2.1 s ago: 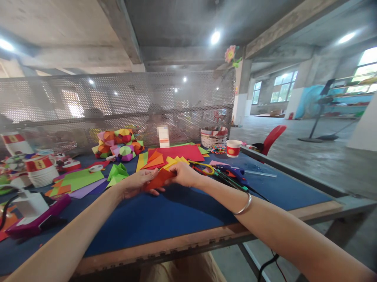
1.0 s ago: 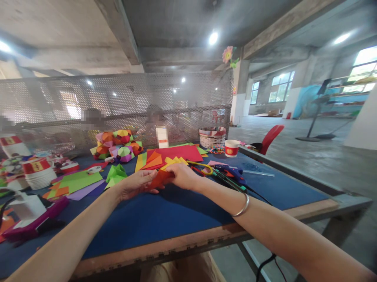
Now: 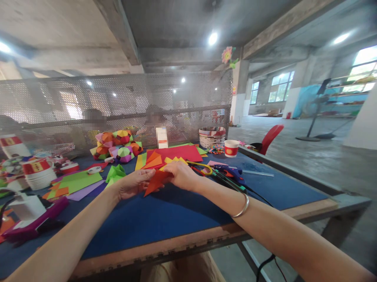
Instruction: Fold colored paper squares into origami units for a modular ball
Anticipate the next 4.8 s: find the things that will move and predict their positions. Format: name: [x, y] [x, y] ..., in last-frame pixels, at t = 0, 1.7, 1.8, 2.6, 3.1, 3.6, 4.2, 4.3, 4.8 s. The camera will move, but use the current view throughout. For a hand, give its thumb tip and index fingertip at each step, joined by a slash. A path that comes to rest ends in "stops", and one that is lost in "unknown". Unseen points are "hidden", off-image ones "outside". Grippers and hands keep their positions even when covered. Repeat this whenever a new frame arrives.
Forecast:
orange origami paper: [157, 182] [157, 184] [158, 184] [157, 174] [160, 169] [159, 167] [155, 169] stops
left hand: [160, 172]/[162, 181] [158, 173]/[158, 180] [159, 174]/[158, 180] [157, 168]/[153, 170] [155, 166]/[151, 166] [149, 165]/[147, 166] [157, 172]/[157, 167] [157, 171]/[157, 167] [155, 168]/[155, 167]
right hand: [164, 179]/[166, 179] [162, 181]/[166, 181] [163, 181]/[166, 180] [158, 173]/[164, 173] [166, 169]/[168, 170] [168, 167]/[168, 168] [163, 172]/[163, 171] stops

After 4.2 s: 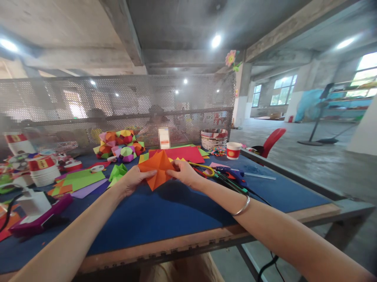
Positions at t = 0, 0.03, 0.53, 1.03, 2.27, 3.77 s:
right hand: [166, 172]/[166, 171] [165, 172]/[166, 171] [167, 172]/[165, 169] [179, 168]/[162, 153] [164, 167]/[167, 166] [165, 163]/[171, 168]

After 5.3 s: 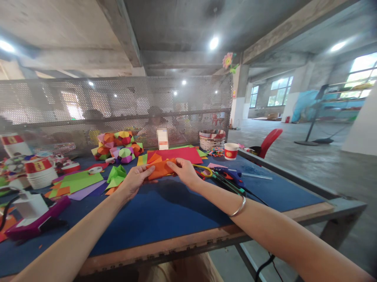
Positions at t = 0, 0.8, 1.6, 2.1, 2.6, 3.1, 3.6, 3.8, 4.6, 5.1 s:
orange origami paper: [160, 169] [160, 190] [167, 185] [165, 187] [166, 187] [166, 188] [165, 188] [164, 188] [161, 190] [159, 192]
left hand: [161, 168]/[158, 171] [152, 191]/[150, 195] [153, 195]/[166, 195] [145, 204]/[168, 200] [149, 202]/[167, 200] [150, 202]/[167, 202] [149, 202]/[168, 197] [150, 200]/[169, 196] [140, 202]/[161, 202] [133, 206]/[153, 208]
right hand: [166, 162]/[174, 170] [166, 183]/[170, 185] [167, 185]/[170, 184] [164, 191]/[167, 177] [170, 194]/[169, 176] [179, 189]/[170, 176] [164, 193]/[170, 189] [165, 193]/[169, 189] [165, 194]/[171, 189] [166, 193]/[170, 186]

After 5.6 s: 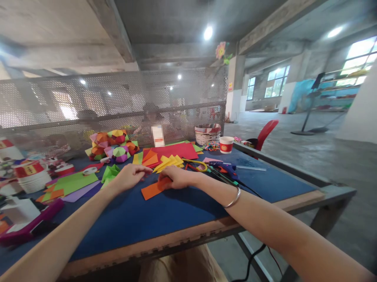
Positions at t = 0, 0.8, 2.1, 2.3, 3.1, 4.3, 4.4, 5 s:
orange origami paper: [156, 188] [148, 186] [148, 176] [149, 176] [145, 173] [146, 169] [147, 169] [142, 172]
left hand: [147, 175]/[153, 176] [152, 176]/[156, 180] [153, 179]/[156, 167] [152, 177]/[155, 167] [150, 175]/[149, 171] [146, 174]/[147, 169] [148, 175]/[149, 170] [150, 177]/[150, 172]
right hand: [163, 189]/[158, 183] [160, 180]/[152, 180] [143, 178]/[154, 181] [146, 177]/[155, 180] [161, 171]/[155, 164] unknown

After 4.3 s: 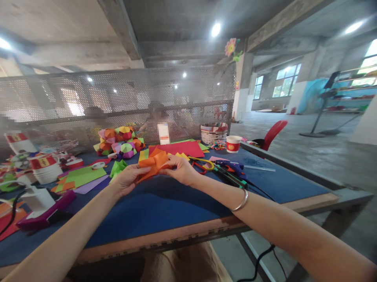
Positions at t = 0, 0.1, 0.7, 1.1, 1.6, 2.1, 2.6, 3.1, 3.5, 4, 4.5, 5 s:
orange origami paper: [153, 165] [154, 165] [150, 168] [153, 174] [157, 167] [156, 170] [157, 170] [157, 169] [161, 184] [162, 186] [166, 182] [167, 181]
left hand: [153, 170]/[155, 165] [156, 171]/[157, 166] [158, 173]/[157, 168] [161, 173]/[160, 172] [161, 170]/[159, 168] [160, 167]/[158, 170] [160, 166]/[157, 173] [158, 168]/[154, 172] unknown

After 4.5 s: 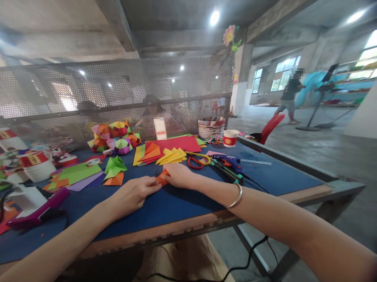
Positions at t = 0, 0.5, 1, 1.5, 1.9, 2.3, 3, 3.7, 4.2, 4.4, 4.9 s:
orange origami paper: [162, 178] [162, 177] [164, 178] [162, 178] [162, 178] [164, 179] [161, 179] [155, 183] [156, 183] [159, 181] [154, 184]
right hand: [164, 175]/[165, 174] [164, 186]/[162, 170] [176, 180]/[170, 172] [162, 188]/[164, 170] [166, 184]/[165, 169] [175, 182]/[166, 168] [164, 183]/[165, 183] stops

